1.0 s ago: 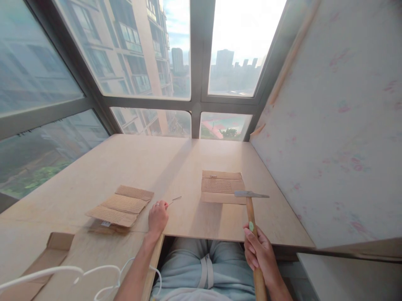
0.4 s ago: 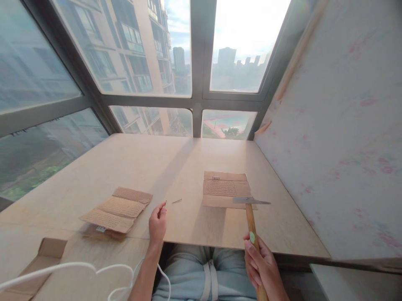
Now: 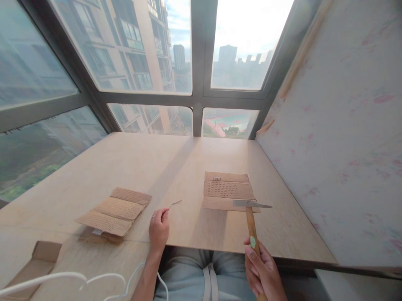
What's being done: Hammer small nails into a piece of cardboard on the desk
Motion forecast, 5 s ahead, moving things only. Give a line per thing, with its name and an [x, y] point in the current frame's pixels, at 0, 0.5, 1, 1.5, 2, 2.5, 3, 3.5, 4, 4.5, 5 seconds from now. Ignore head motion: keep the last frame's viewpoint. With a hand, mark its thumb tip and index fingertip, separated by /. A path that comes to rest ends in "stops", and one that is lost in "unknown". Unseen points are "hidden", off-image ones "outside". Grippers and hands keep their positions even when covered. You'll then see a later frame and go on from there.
wooden-handled hammer: [252, 235] [248, 234] [248, 235] [247, 238] [248, 240] [245, 240] [248, 243] [251, 244] [266, 231] [263, 224] [260, 219]
small metal nail: [168, 208] [169, 210] [168, 208] [169, 207] [169, 208] [168, 209] [168, 210] [175, 198] [226, 175] [224, 176] [222, 177]
left hand: [166, 212]/[168, 211] [169, 212]/[168, 213] [169, 211]/[168, 208] [168, 210]/[169, 209] [170, 211]/[170, 212] [170, 211]/[169, 212] [168, 211]/[167, 212] [178, 196]/[175, 193] [230, 173]/[226, 170] [227, 174]/[226, 174] [224, 175]/[224, 175]
right hand: [247, 245]/[244, 245] [244, 244]/[240, 243] [244, 246]/[241, 246] [243, 249]/[240, 247] [243, 252]/[240, 250] [239, 252]/[236, 249] [242, 256]/[239, 252] [246, 258]/[244, 252] [262, 241]/[257, 239] [258, 229]/[255, 228] [255, 224]/[251, 222]

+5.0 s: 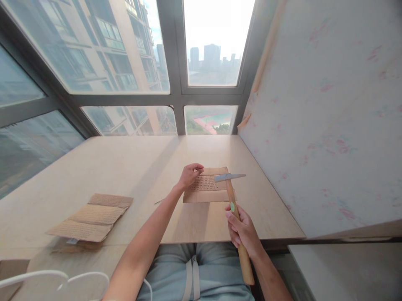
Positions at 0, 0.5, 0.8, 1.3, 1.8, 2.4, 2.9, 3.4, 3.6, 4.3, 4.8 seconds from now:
wooden-handled hammer: [233, 207] [223, 180] [222, 176] [219, 179] stops
right hand: [227, 211]/[227, 210] [220, 186]/[222, 190] [218, 180]/[221, 185] [216, 184]/[217, 186] [216, 185]/[217, 187] [215, 185]/[217, 189] [215, 185]/[216, 189] [217, 184]/[218, 187] [217, 188]/[217, 190] [215, 182]/[217, 185] [216, 185]/[220, 188]

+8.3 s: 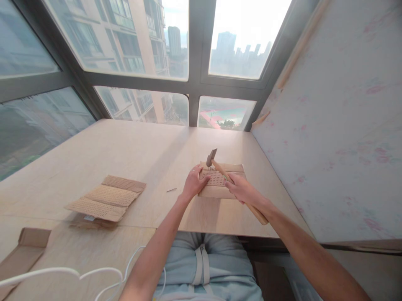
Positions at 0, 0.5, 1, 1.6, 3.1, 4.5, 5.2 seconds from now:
wooden-handled hammer: [227, 177] [229, 177] [236, 178] [239, 182] [254, 183] [242, 176] [239, 177]
small metal nail: [171, 190] [171, 190] [171, 190] [172, 189] [219, 166] stops
left hand: [209, 176]/[204, 168] [209, 176]/[204, 168] [203, 173]/[201, 166] [169, 190]/[171, 190] [221, 164]/[221, 165] [221, 165]/[219, 170] [219, 166]/[220, 169]
right hand: [224, 181]/[226, 184] [226, 182]/[226, 185] [232, 182]/[234, 187] [237, 187]/[238, 192] [251, 188]/[250, 192] [239, 182]/[240, 186] [238, 183]/[239, 187]

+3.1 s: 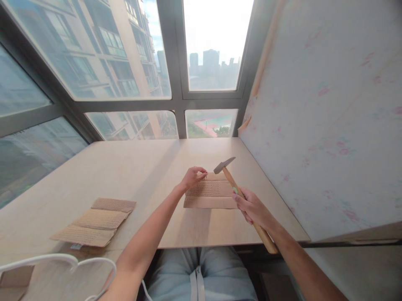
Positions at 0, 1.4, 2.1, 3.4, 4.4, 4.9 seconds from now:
wooden-handled hammer: [236, 189] [224, 184] stops
right hand: [232, 194]/[234, 198] [222, 189]/[224, 193] stops

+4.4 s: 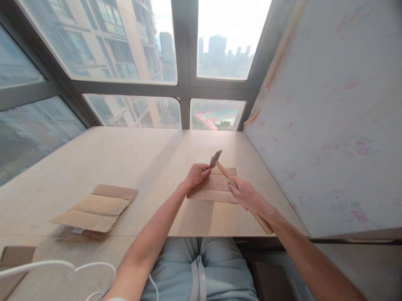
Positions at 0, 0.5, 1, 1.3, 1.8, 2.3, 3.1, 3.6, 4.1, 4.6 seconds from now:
wooden-handled hammer: [229, 178] [229, 179] [230, 182] [229, 183] [228, 182] [227, 183] [228, 183] [225, 182] [222, 182] [218, 182]
left hand: [210, 170]/[212, 173] [210, 170]/[212, 172] [209, 173]/[210, 166] [210, 184]/[205, 168] [210, 183]/[205, 169] [210, 183]/[204, 168] [210, 183]/[204, 169] [211, 183]/[201, 166] [211, 183]/[202, 167] [210, 184]/[199, 164]
right hand: [229, 185]/[229, 189] [229, 185]/[229, 189] [229, 188]/[231, 192] [228, 188]/[230, 193] [226, 187]/[228, 192] [225, 188]/[227, 193] [226, 187]/[228, 192] [224, 188]/[225, 192] [221, 187]/[222, 191] [216, 187]/[217, 191]

